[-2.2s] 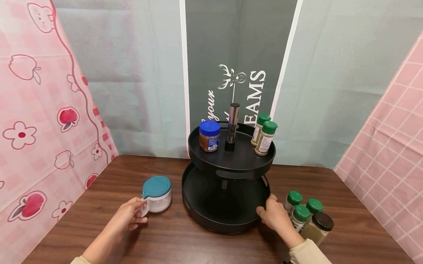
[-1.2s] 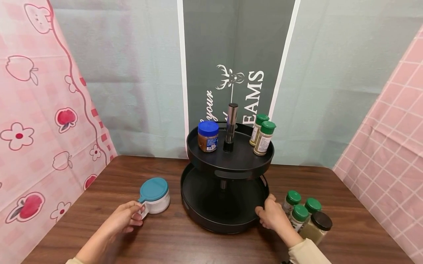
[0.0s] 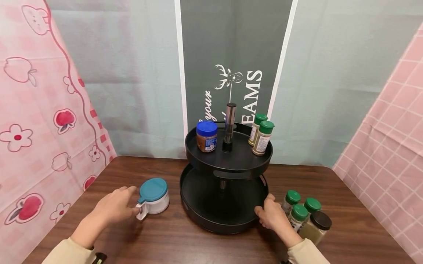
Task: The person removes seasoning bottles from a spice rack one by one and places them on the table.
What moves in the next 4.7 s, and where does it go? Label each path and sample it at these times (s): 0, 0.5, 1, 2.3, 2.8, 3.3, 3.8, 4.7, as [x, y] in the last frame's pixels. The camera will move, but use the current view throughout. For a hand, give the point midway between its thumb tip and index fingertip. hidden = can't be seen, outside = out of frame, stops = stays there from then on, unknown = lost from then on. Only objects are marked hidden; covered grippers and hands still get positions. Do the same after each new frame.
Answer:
left hand: [141, 203] [152, 189] [160, 177] [181, 146] [193, 135] [203, 130] [215, 129] [219, 132]

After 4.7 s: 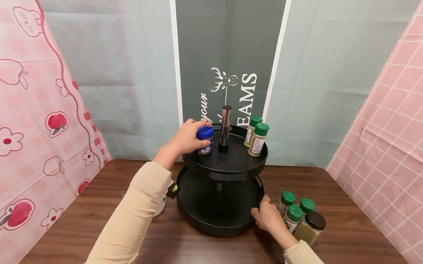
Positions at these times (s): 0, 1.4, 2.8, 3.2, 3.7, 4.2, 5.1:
jar with blue lid: [205, 140] [202, 133] [190, 141] [180, 145] [167, 155] [164, 172] [159, 199]
left hand: [215, 134] [213, 125] [201, 133] [190, 138] [177, 149] [170, 169] [164, 200]

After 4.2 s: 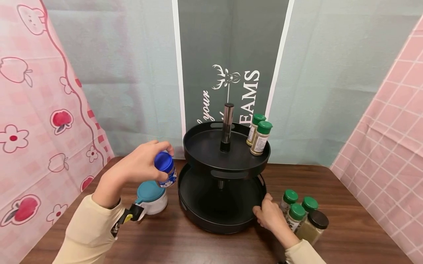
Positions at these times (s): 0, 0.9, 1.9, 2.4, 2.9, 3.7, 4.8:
jar with blue lid: [166, 169] [161, 197] [154, 218] [151, 224] [150, 224] [149, 224] [143, 224]
left hand: [172, 167] [167, 197] [159, 221] [154, 227] [152, 228] [158, 222] [178, 195]
right hand: [270, 204] [269, 203] [269, 203] [269, 203] [269, 203] [268, 203] [259, 205]

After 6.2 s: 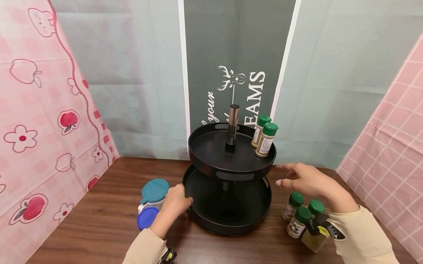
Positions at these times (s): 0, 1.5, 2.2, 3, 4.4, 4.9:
green-capped bottle of beige spice: [266, 140] [266, 140] [266, 140] [265, 141] [270, 131] [274, 132]
right hand: [282, 177] [284, 144] [273, 127] [269, 130] [273, 117] [278, 118]

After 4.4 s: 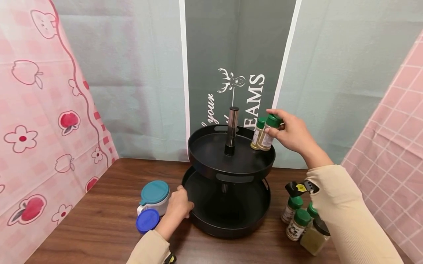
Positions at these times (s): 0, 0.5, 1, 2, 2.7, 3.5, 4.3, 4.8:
green-capped bottle of beige spice: [269, 133] [273, 134] [286, 133] [294, 155] [294, 166] [291, 182] [302, 191] [306, 195]
right hand: [272, 119] [277, 120] [291, 121] [298, 148] [297, 161] [295, 179] [307, 190] [311, 198]

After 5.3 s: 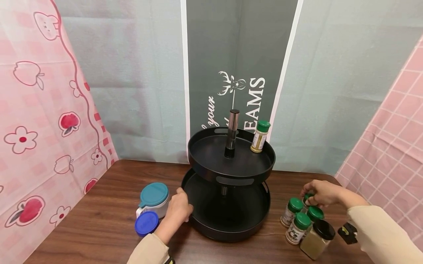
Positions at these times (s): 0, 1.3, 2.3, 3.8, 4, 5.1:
right hand: [311, 204] [309, 196] [298, 164] [269, 124] [263, 125] [263, 128]

